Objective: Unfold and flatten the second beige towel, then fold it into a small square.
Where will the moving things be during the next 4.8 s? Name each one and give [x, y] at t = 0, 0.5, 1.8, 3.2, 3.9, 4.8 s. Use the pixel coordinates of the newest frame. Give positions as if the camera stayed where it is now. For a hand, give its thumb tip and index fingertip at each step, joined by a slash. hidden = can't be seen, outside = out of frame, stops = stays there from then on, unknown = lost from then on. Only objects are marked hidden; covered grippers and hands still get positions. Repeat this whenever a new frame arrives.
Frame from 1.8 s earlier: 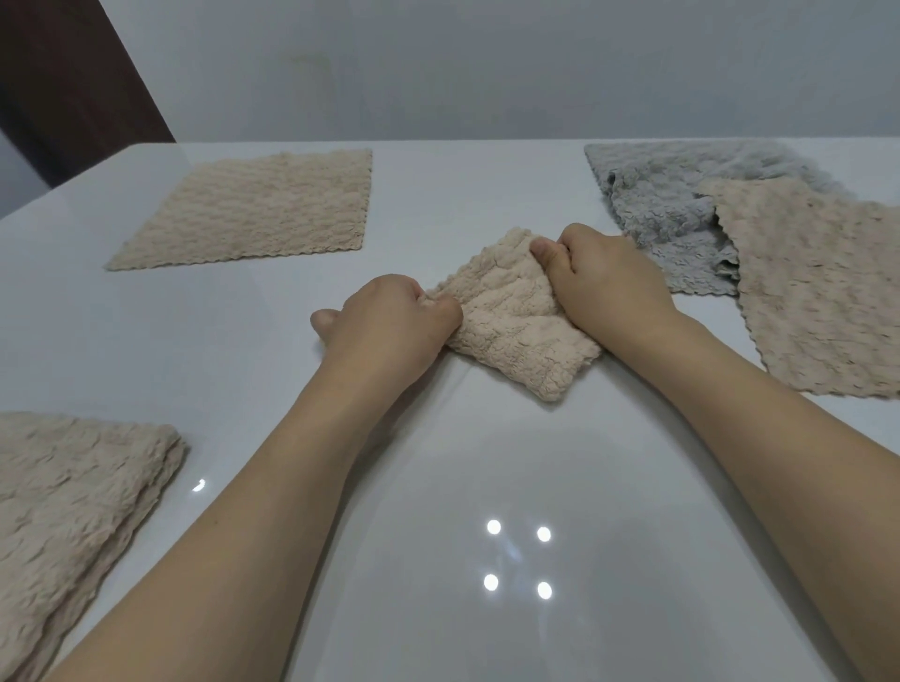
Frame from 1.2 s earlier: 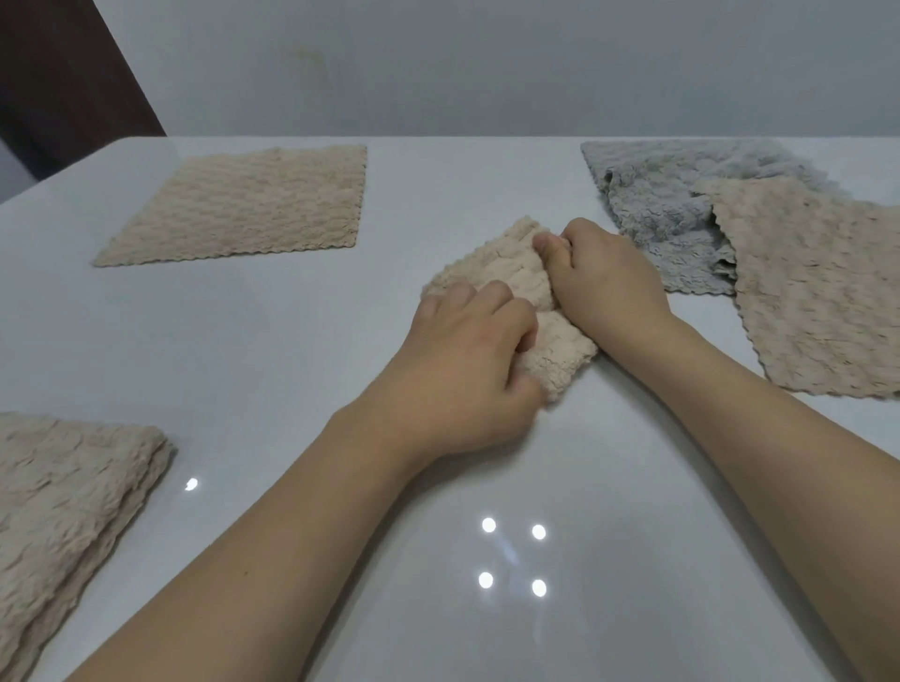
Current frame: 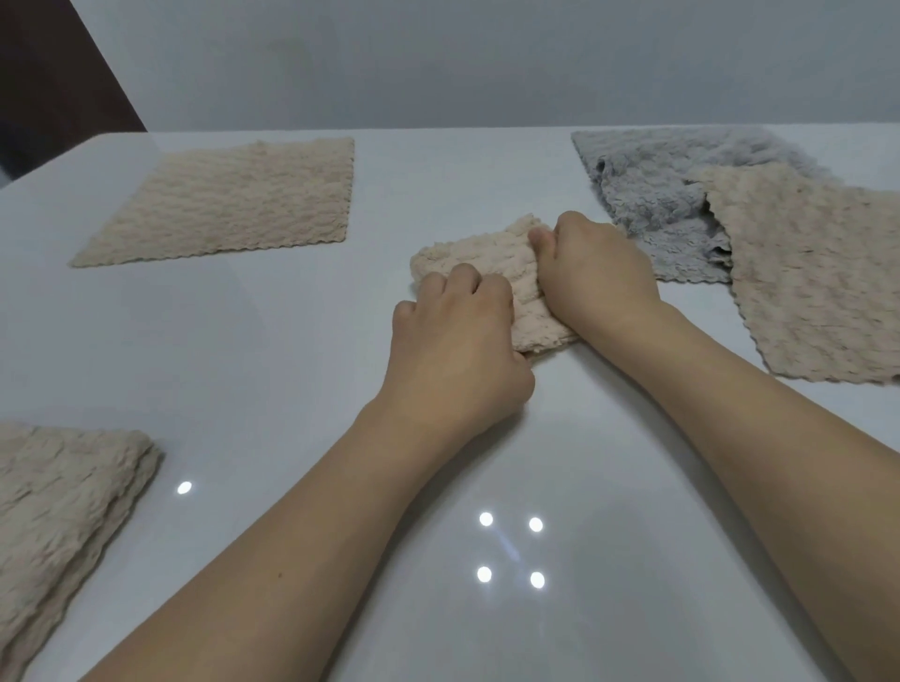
beige textured towel: [495, 291] [500, 297] [513, 288] [535, 248] [270, 132] outside
left hand: [498, 339]/[504, 311] [504, 393]/[515, 325] [532, 289]/[495, 242] [469, 203]/[461, 240] [232, 93]/[222, 113] outside
right hand: [541, 220]/[563, 236] [548, 218]/[569, 237] [569, 224]/[571, 241] [598, 176]/[590, 207] [332, 76]/[335, 113] outside

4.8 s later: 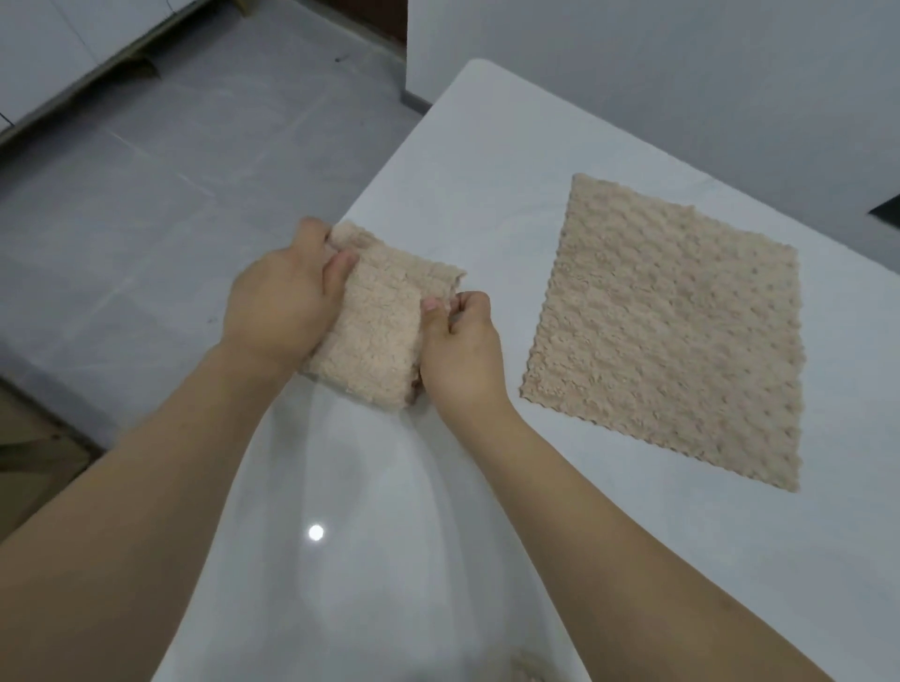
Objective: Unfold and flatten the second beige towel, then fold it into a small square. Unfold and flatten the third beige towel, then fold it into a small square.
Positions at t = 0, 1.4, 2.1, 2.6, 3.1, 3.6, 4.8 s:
beige textured towel: [675, 323] [681, 321] [887, 565] outside [790, 664] [774, 658] [819, 606]
left hand: [347, 248]/[317, 243] [640, 381]/[641, 376] outside outside [892, 629]/[871, 591] [860, 638]/[845, 561] outside/[885, 536]
right hand: [437, 293]/[443, 305] [747, 443]/[741, 437] outside unknown

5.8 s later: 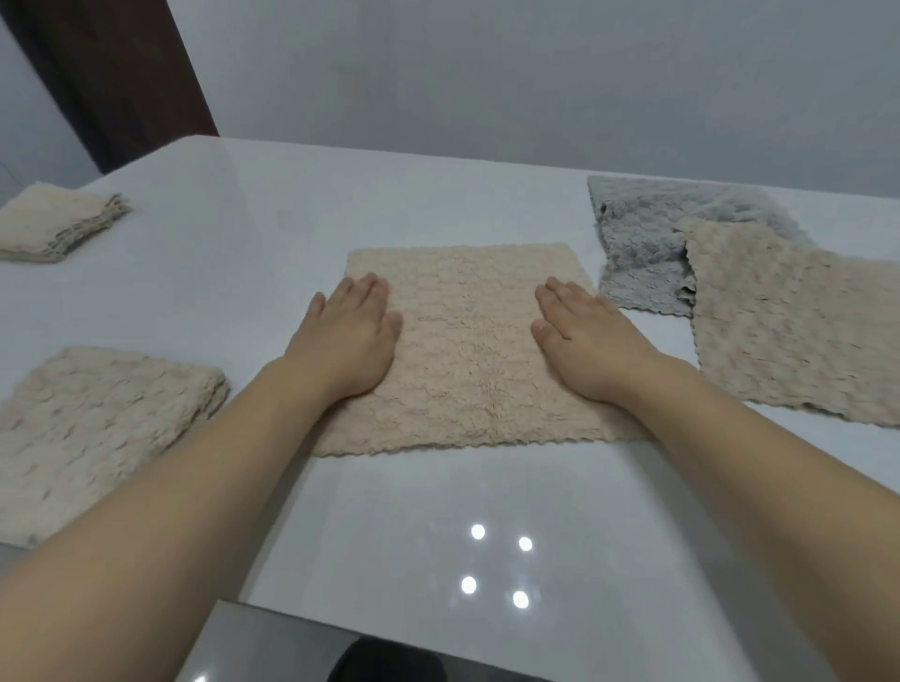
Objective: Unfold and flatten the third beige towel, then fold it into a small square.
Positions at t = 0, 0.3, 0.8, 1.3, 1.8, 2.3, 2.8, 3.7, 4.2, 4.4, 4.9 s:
left hand: [393, 312]/[379, 279] [468, 323]/[450, 284] [397, 331]/[374, 298] [406, 364]/[391, 319] [424, 347]/[412, 303] [440, 318]/[427, 282] [439, 299]/[421, 265] [386, 263]/[367, 246] [398, 254]/[410, 239] [398, 232]/[410, 231] [352, 331]/[364, 316]
right hand: [540, 320]/[541, 284] [510, 336]/[516, 295] [553, 343]/[558, 302] [582, 369]/[584, 323] [564, 340]/[564, 302] [532, 323]/[529, 285] [501, 300]/[505, 267] [541, 255]/[548, 228] [521, 256]/[522, 246] [530, 238]/[527, 231] [576, 314]/[554, 300]

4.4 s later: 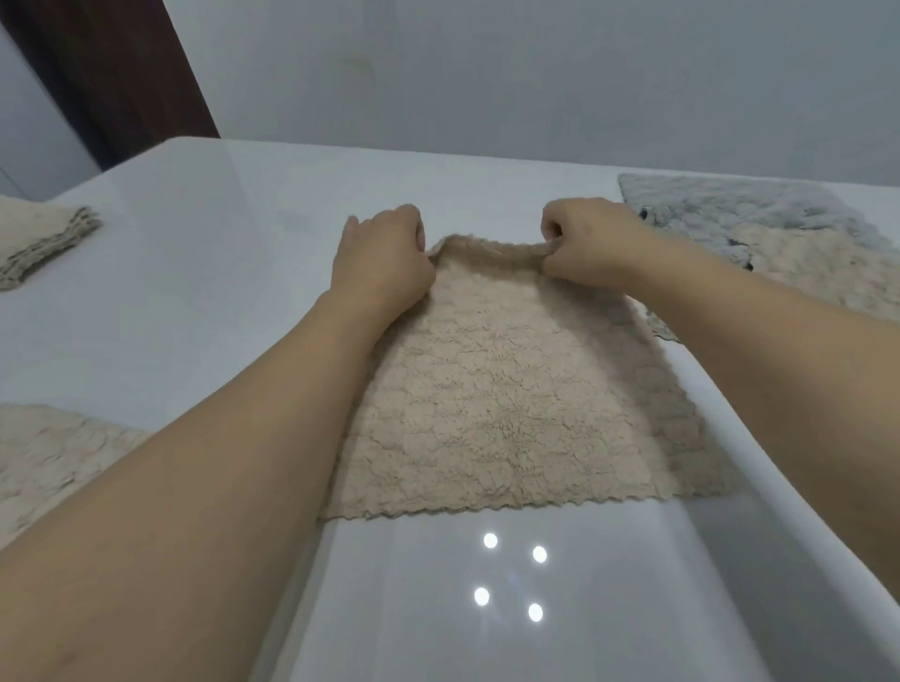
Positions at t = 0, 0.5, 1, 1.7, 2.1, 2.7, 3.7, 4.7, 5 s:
beige textured towel: [506, 377] [504, 409] [490, 436] [502, 420] [510, 426] [511, 403] [514, 383] [498, 382] [498, 385]
left hand: [400, 251]/[414, 247] [341, 385]/[354, 369] [345, 488]/[352, 481] [339, 437]/[363, 421] [325, 455]/[371, 413] [366, 398]/[352, 399] [369, 349]/[355, 356] [352, 362]/[334, 393] [354, 367]/[335, 392]
right hand: [558, 254]/[555, 247] [626, 364]/[596, 341] [646, 437]/[612, 423] [653, 463]/[615, 403] [668, 424]/[654, 397] [669, 448]/[633, 397] [698, 450]/[623, 392] [622, 438]/[613, 427] [643, 436]/[613, 423]

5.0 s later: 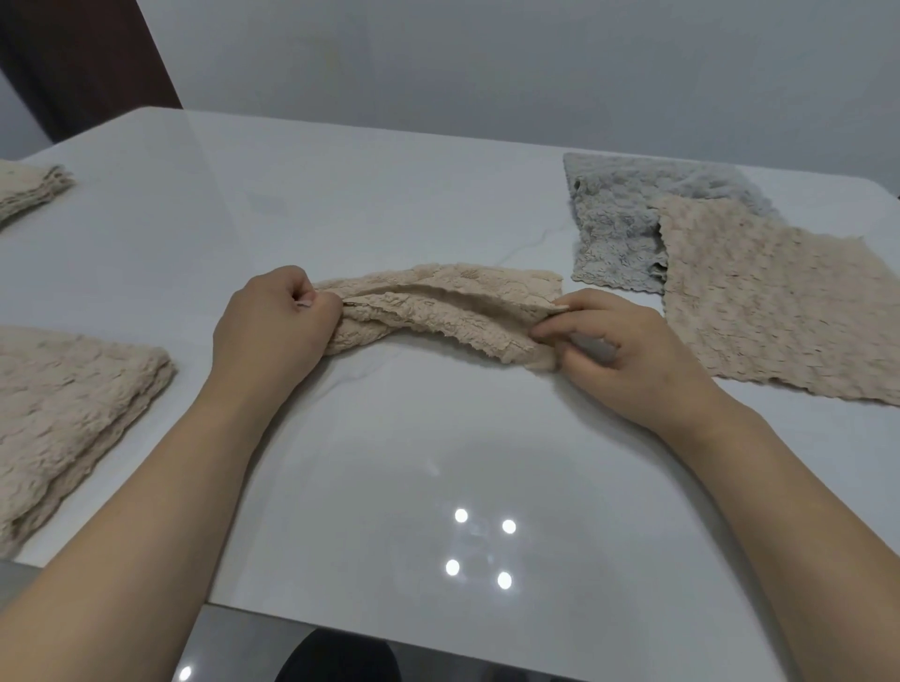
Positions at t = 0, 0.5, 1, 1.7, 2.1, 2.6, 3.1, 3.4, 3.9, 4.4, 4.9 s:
beige textured towel: [439, 304] [443, 305] [446, 319] [456, 315] [525, 299] [503, 288] [466, 396] [462, 392] [457, 383] [459, 382] [462, 371]
left hand: [320, 297]/[304, 317] [321, 287]/[311, 308] [509, 282]/[517, 260] [512, 288]/[496, 303] [502, 307]/[469, 329] [419, 278]/[370, 334] [375, 327]/[331, 366] [345, 324]/[333, 354] [332, 316]/[336, 324] [329, 311]/[331, 320] [332, 298]/[319, 312]
right hand: [554, 345]/[532, 337] [545, 346]/[546, 349] [577, 309]/[580, 310] [582, 285]/[590, 307] [629, 215]/[641, 239] [632, 188]/[653, 161] [577, 281]/[578, 304] [570, 287]/[571, 301] [569, 309]/[572, 306] [552, 303]/[574, 297] [566, 294]/[582, 294]

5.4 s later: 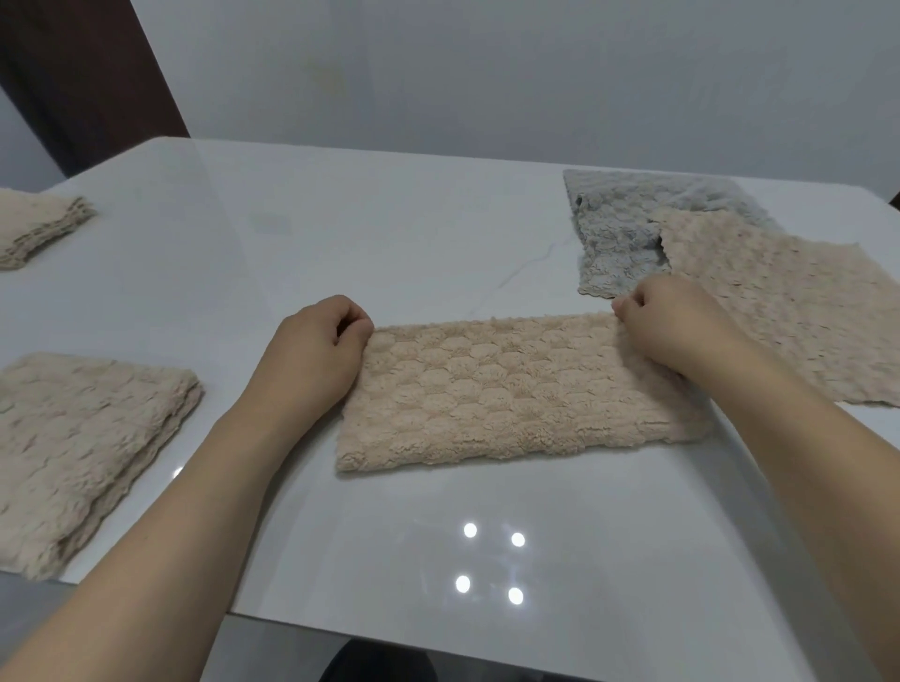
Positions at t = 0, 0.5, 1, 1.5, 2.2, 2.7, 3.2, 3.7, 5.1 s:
beige textured towel: [506, 389] [502, 385] [502, 385] [502, 385] [502, 385] [502, 385] [499, 394] [477, 390] [545, 352]
left hand: [361, 319]/[369, 332] [482, 362]/[469, 325] [530, 361]/[509, 309] [455, 359]/[439, 314] [460, 360]/[443, 311] [450, 345]/[432, 298] [398, 331]/[391, 359] [375, 355]/[391, 358] [526, 281]/[501, 307]
right hand: [620, 299]/[643, 326] [521, 346]/[519, 307] [569, 346]/[570, 308] [564, 308]/[575, 310] [545, 295]/[546, 274] [539, 335]/[547, 289] [533, 361]/[558, 331] [416, 501]/[459, 472] [589, 308]/[608, 331]

